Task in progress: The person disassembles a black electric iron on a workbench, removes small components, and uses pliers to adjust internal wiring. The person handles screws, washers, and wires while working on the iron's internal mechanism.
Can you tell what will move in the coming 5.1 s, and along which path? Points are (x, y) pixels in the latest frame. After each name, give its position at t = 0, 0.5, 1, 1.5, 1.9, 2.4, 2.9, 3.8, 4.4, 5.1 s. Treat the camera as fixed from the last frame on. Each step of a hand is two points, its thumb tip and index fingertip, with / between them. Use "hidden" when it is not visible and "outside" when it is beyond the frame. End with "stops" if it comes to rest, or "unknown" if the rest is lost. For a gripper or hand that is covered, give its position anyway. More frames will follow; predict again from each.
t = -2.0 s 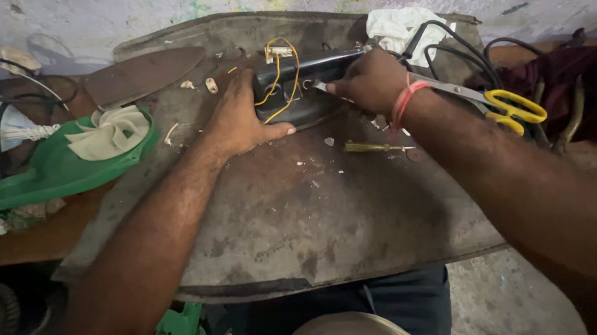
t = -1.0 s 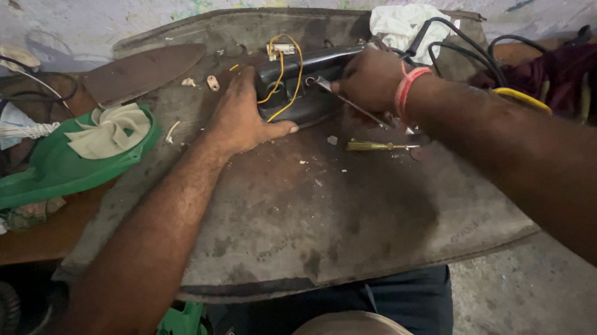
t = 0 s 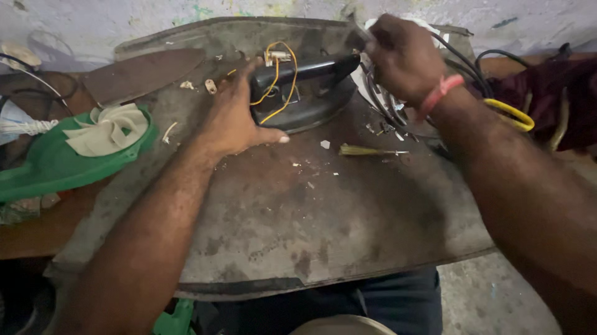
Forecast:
silver offset ring spanner: (373, 47) (374, 93) (355, 57) (414, 68) (408, 117) (408, 117) (408, 117) (408, 117) (403, 120) (390, 83)
left hand: (281, 139)/(253, 60) (275, 114)/(257, 62) (291, 94)/(262, 52) (288, 124)/(256, 50) (277, 124)/(259, 53) (279, 122)/(258, 67) (281, 122)/(259, 70) (279, 121)/(257, 73) (263, 95)/(247, 45) (294, 105)/(256, 32)
right hand: (372, 48)/(373, 49) (361, 80)/(364, 76) (323, 72)/(325, 68) (379, 73)/(395, 71) (331, 152)/(354, 117) (332, 152)/(352, 127) (335, 151)/(351, 126) (336, 150)/(353, 124) (372, 110)/(382, 106) (360, 80)/(351, 69)

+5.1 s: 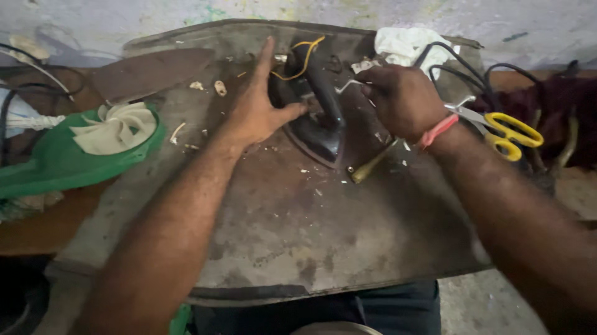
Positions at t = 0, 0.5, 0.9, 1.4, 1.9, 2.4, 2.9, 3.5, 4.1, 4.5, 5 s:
silver offset ring spanner: (403, 93) (369, 69) (350, 51) (382, 120) (361, 54) (354, 54) (387, 97) (345, 47) (380, 77) (359, 56) (367, 116)
left hand: (303, 111)/(267, 37) (303, 110)/(282, 57) stops
right hand: (370, 88)/(361, 77) (338, 85)/(332, 73) (333, 74)/(329, 59) (351, 99)/(350, 101) (332, 77)/(333, 71) (338, 74)/(338, 68) (351, 85)/(353, 87) (335, 70)/(335, 57) (347, 82)/(351, 85) (334, 75)/(337, 75) (339, 97)/(348, 106)

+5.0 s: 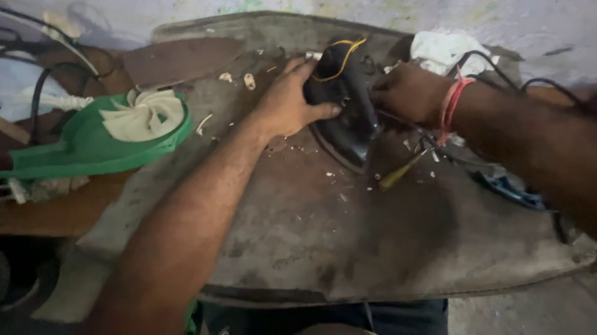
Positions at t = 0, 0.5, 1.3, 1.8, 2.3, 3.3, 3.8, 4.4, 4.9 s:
silver offset ring spanner: (410, 127) (416, 69) (409, 67) (407, 124) (412, 67) (411, 147) (415, 77) (408, 151) (422, 123)
left hand: (336, 113)/(321, 60) (338, 114)/(322, 62) (339, 115)/(319, 62) (337, 115)/(324, 65) (337, 116)/(318, 60) (339, 117)/(322, 61) (338, 118)/(319, 62) (339, 117)/(320, 60) (341, 106)/(338, 97)
right hand: (378, 104)/(384, 114) (376, 85)/(377, 79) (381, 88)/(375, 74) (387, 118)/(385, 118) (376, 85)/(376, 75) (385, 119)/(375, 120) (378, 88)/(376, 81) (371, 125)/(362, 116) (416, 80)/(412, 88)

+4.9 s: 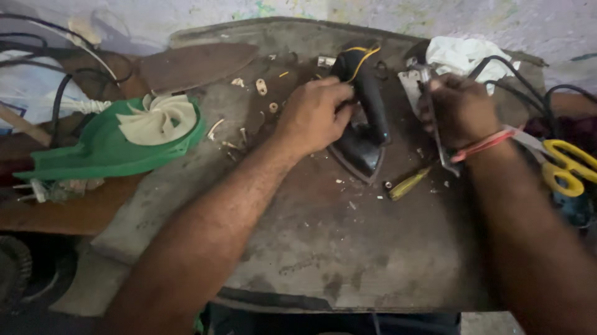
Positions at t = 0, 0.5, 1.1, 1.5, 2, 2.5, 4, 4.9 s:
silver offset ring spanner: (436, 126) (422, 130) (422, 130) (424, 130) (424, 129) (422, 130) (424, 130) (435, 131)
right hand: (431, 81)/(426, 89) (408, 102)/(405, 105) (405, 105)/(402, 107) (400, 105)/(399, 106) (402, 106)/(399, 107) (400, 107)/(397, 107) (401, 106)/(398, 97) (410, 141)/(415, 129)

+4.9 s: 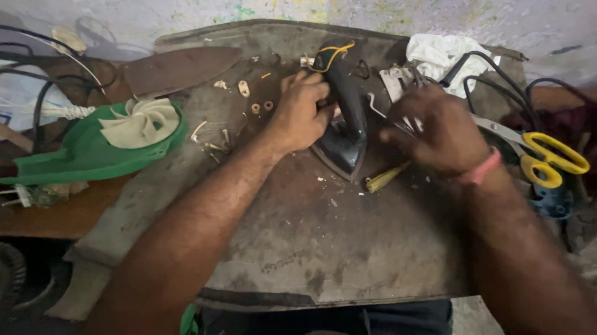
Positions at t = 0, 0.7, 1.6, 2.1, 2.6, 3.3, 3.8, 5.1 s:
small metal nut: (368, 180) (368, 180) (387, 130) (378, 154) stops
right hand: (391, 140)/(397, 128) (377, 194)/(384, 182) (392, 136)/(388, 126) (400, 133)/(407, 119) (394, 153)/(388, 141) (388, 163)/(378, 152) stops

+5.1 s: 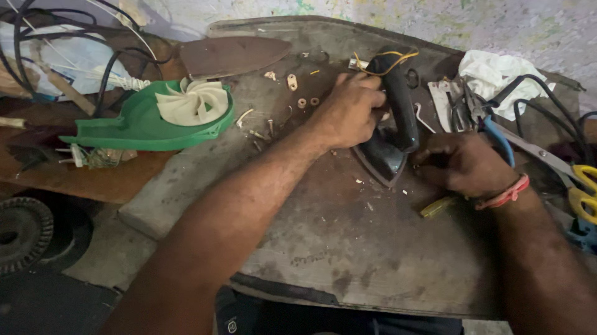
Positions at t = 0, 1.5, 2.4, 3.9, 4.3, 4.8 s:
left hand: (369, 118)/(378, 112) (321, 104)/(329, 103) (324, 64)/(326, 63) (294, 24)/(298, 21) (272, 6)/(281, 1) (255, 62)/(260, 56)
right hand: (422, 176)/(415, 164) (412, 114)/(405, 105) (398, 118)/(389, 104) (379, 114)/(381, 99) (388, 114)/(386, 105) (382, 117)/(391, 112)

